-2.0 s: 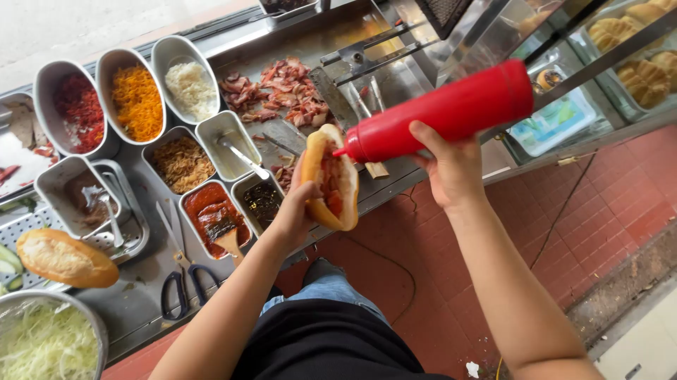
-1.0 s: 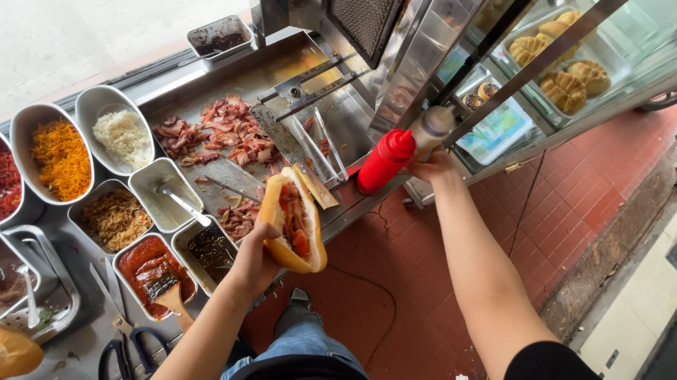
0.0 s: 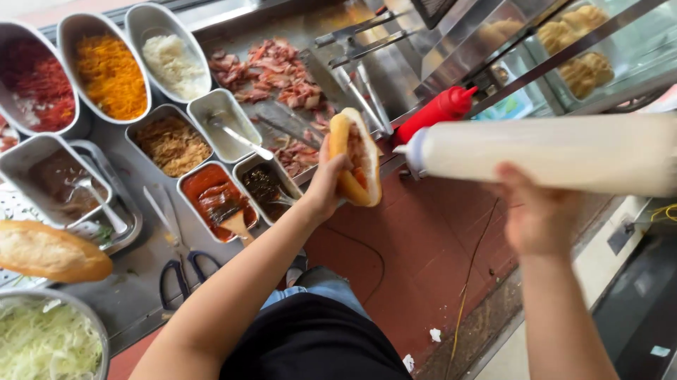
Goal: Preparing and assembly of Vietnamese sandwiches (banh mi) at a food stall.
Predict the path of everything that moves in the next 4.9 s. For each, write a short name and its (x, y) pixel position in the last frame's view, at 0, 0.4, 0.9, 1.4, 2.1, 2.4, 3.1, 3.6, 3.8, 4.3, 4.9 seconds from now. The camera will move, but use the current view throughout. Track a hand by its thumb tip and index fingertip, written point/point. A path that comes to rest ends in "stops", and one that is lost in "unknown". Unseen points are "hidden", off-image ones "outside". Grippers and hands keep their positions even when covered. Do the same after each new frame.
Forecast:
filled baguette sandwich: (355, 157) (356, 157) (356, 163) (357, 157) (340, 161) (317, 157) (218, 206) outside outside outside outside
white mayonnaise squeeze bottle: (545, 153) (469, 165) (471, 135) (465, 148) (504, 141) (484, 106) (488, 93) hidden hidden hidden hidden
metal serving tongs: (293, 126) (293, 126) (293, 126) (293, 126) (293, 126) (293, 126) (311, 132) (287, 165) (140, 350) outside outside
left hand: (345, 168)/(349, 129) (348, 167)/(327, 131) (349, 170)/(330, 134) (350, 167)/(330, 129) (333, 163)/(325, 138) (298, 156)/(313, 156) (197, 229)/(204, 207) outside outside outside outside
right hand: (511, 172)/(545, 138) (435, 182)/(481, 146) (434, 147)/(483, 118) (429, 168)/(471, 134) (508, 136)/(480, 148) (469, 117)/(450, 126) (330, 152)/(336, 137) (303, 202)/(317, 180) outside/(161, 353) outside outside

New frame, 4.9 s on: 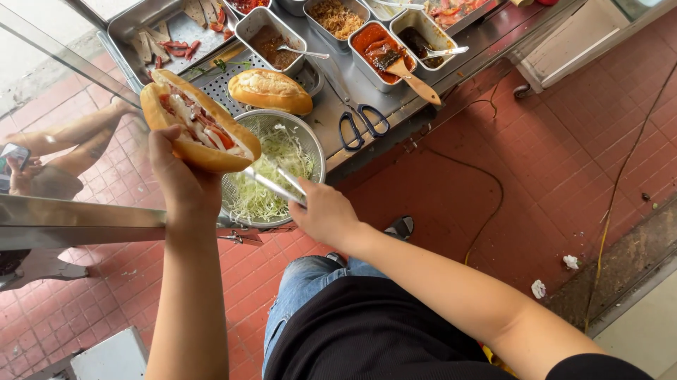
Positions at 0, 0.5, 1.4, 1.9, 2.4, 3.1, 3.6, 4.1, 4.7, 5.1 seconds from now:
filled baguette sandwich: (199, 122) (232, 169) (271, 153) (270, 150) (290, 160) (315, 139) (469, 122) (527, 353) outside outside
metal serving tongs: (278, 184) (297, 181) (319, 160) (321, 175) (312, 173) (438, 75) (567, 167) outside outside outside
portion of shredded cabbage: hidden (276, 158) (276, 138) (265, 143) (291, 161) (310, 141) hidden hidden hidden hidden
left hand: (172, 129)/(179, 122) (212, 172)/(217, 171) (259, 184)/(265, 155) (257, 173)/(262, 149) (281, 181)/(284, 161) (275, 148)/(300, 129) (478, 95)/(473, 109) (548, 365)/(526, 347) outside outside
right hand: (292, 206)/(299, 183) (306, 200)/(304, 176) (339, 190)/(334, 162) (354, 202)/(336, 174) (338, 204)/(329, 176) (450, 141)/(441, 108) (521, 222)/(508, 226) outside outside outside

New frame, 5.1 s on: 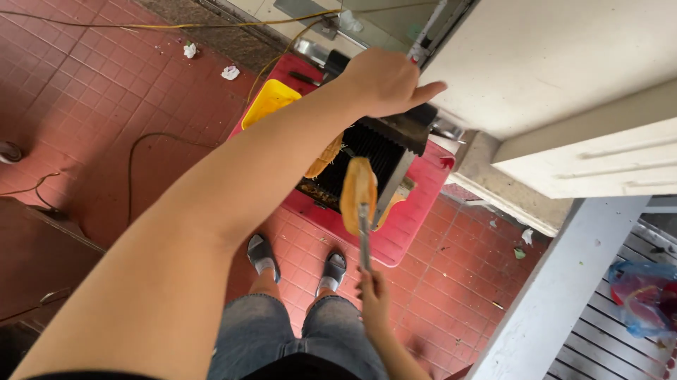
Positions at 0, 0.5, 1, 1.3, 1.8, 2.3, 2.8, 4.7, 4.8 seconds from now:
filled baguette sandwich: (359, 196) (332, 183) hidden hidden hidden hidden hidden hidden hidden
metal serving tongs: (365, 243) (329, 212) (324, 210) (331, 251) (458, 296) (464, 263) (355, 231) hidden (414, 265)
sandwich press lid with handle: (386, 106) (358, 115) (344, 150) (345, 154) stops
left hand: (441, 88)/(383, 99) (395, 154)/(346, 164) (324, 238)/(317, 221) (321, 240)/(316, 223) (318, 242)/(314, 212) (323, 253)/(319, 213) (244, 275)/(243, 259) unknown
right hand: (365, 275)/(359, 273) (327, 218)/(323, 226) (318, 233)/(315, 232) (332, 279)/(331, 290) (445, 320)/(470, 319) (441, 295)/(447, 295) (337, 278)/(350, 273) outside outside

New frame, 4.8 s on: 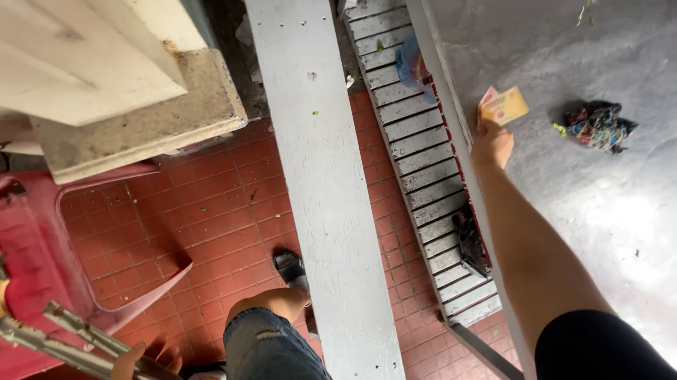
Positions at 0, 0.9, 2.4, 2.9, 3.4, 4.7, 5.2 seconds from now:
metal serving tongs: (79, 343) outside outside outside outside outside outside
banknotes: (504, 107) outside hidden hidden hidden hidden hidden
left hand: (139, 347)/(143, 341) outside outside outside outside outside unknown
right hand: (485, 131)/(478, 130) outside unknown

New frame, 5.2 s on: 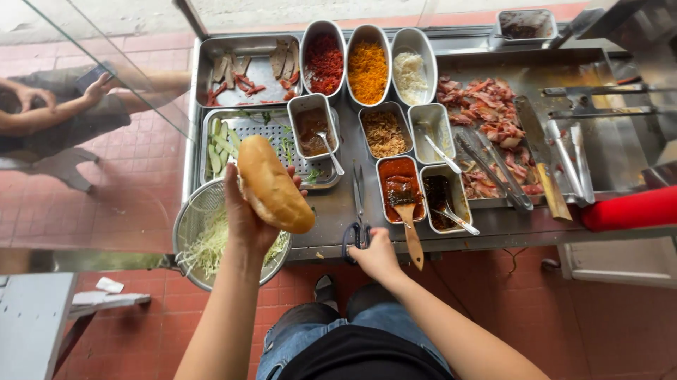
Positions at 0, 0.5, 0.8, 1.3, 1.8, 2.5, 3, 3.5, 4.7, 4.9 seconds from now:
metal serving tongs: (494, 169) (494, 169) (494, 169) (494, 169) (494, 169) (494, 169) (494, 169) (494, 169) (487, 157) (517, 128)
baguette roll: (274, 185) (331, 140) (377, 148) (426, 183) (442, 193) (298, 175) (338, 198) (453, 220) (457, 174) (445, 174)
dark-handled scissors: (359, 217) (396, 284) (436, 302) (450, 283) (481, 272) (369, 240) (358, 204) stops
left hand: (229, 164)/(268, 161) (292, 113)/(335, 115) (345, 118)/(382, 124) (405, 154)/(435, 158) (446, 190)/(444, 164) (276, 165)/(316, 167) (338, 197)/(327, 166) (449, 246)/(434, 188) (470, 180)/(453, 174) (451, 181)/(440, 174)
right hand: (352, 251)/(361, 242) (430, 324)/(390, 313) (470, 338)/(428, 343) (456, 305)/(448, 314) (511, 281)/(460, 294) (359, 251)/(370, 268) (373, 219)/(378, 202) (464, 254)/(491, 214) (490, 188)/(508, 165) (517, 155)/(526, 139)

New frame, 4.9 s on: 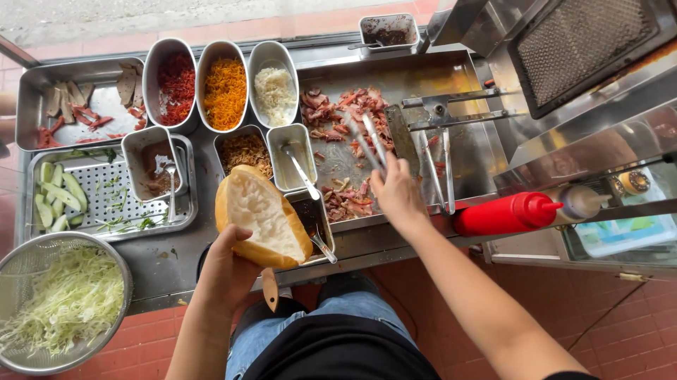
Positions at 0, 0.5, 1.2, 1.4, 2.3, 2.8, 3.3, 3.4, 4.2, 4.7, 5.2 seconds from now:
metal serving tongs: (370, 146) (361, 165) (343, 143) (339, 156) (351, 165) (350, 188) (366, 184) (353, 188) (345, 227) (333, 231) (370, 192)
baguette roll: (262, 217) (239, 231) (265, 229) (261, 229) (297, 201) (326, 173) (295, 179) (294, 178) (299, 174) (294, 180) (278, 184)
portion of sliced meat: hidden hidden hidden hidden (329, 153) (328, 158) (288, 163) (287, 163) (297, 160) (287, 166) (272, 172)
left hand: (248, 232)/(256, 218) (225, 248)/(233, 231) (254, 241)/(261, 226) (249, 242)/(255, 227) (284, 195)/(293, 191) (322, 184)/(312, 144) (287, 183)/(281, 167) (284, 182)/(280, 169) (292, 189)/(276, 157) (284, 192)/(275, 167) (277, 189)/(246, 165)
right hand: (373, 174)/(383, 155) (368, 190)/(379, 172) (348, 164)/(358, 148) (351, 176)/(353, 160) (360, 192)/(365, 174) (359, 221)/(363, 194) (370, 210)/(381, 192) (359, 210)/(368, 189) (364, 264)/(367, 227) (351, 257)/(348, 228) (373, 220)/(382, 202)

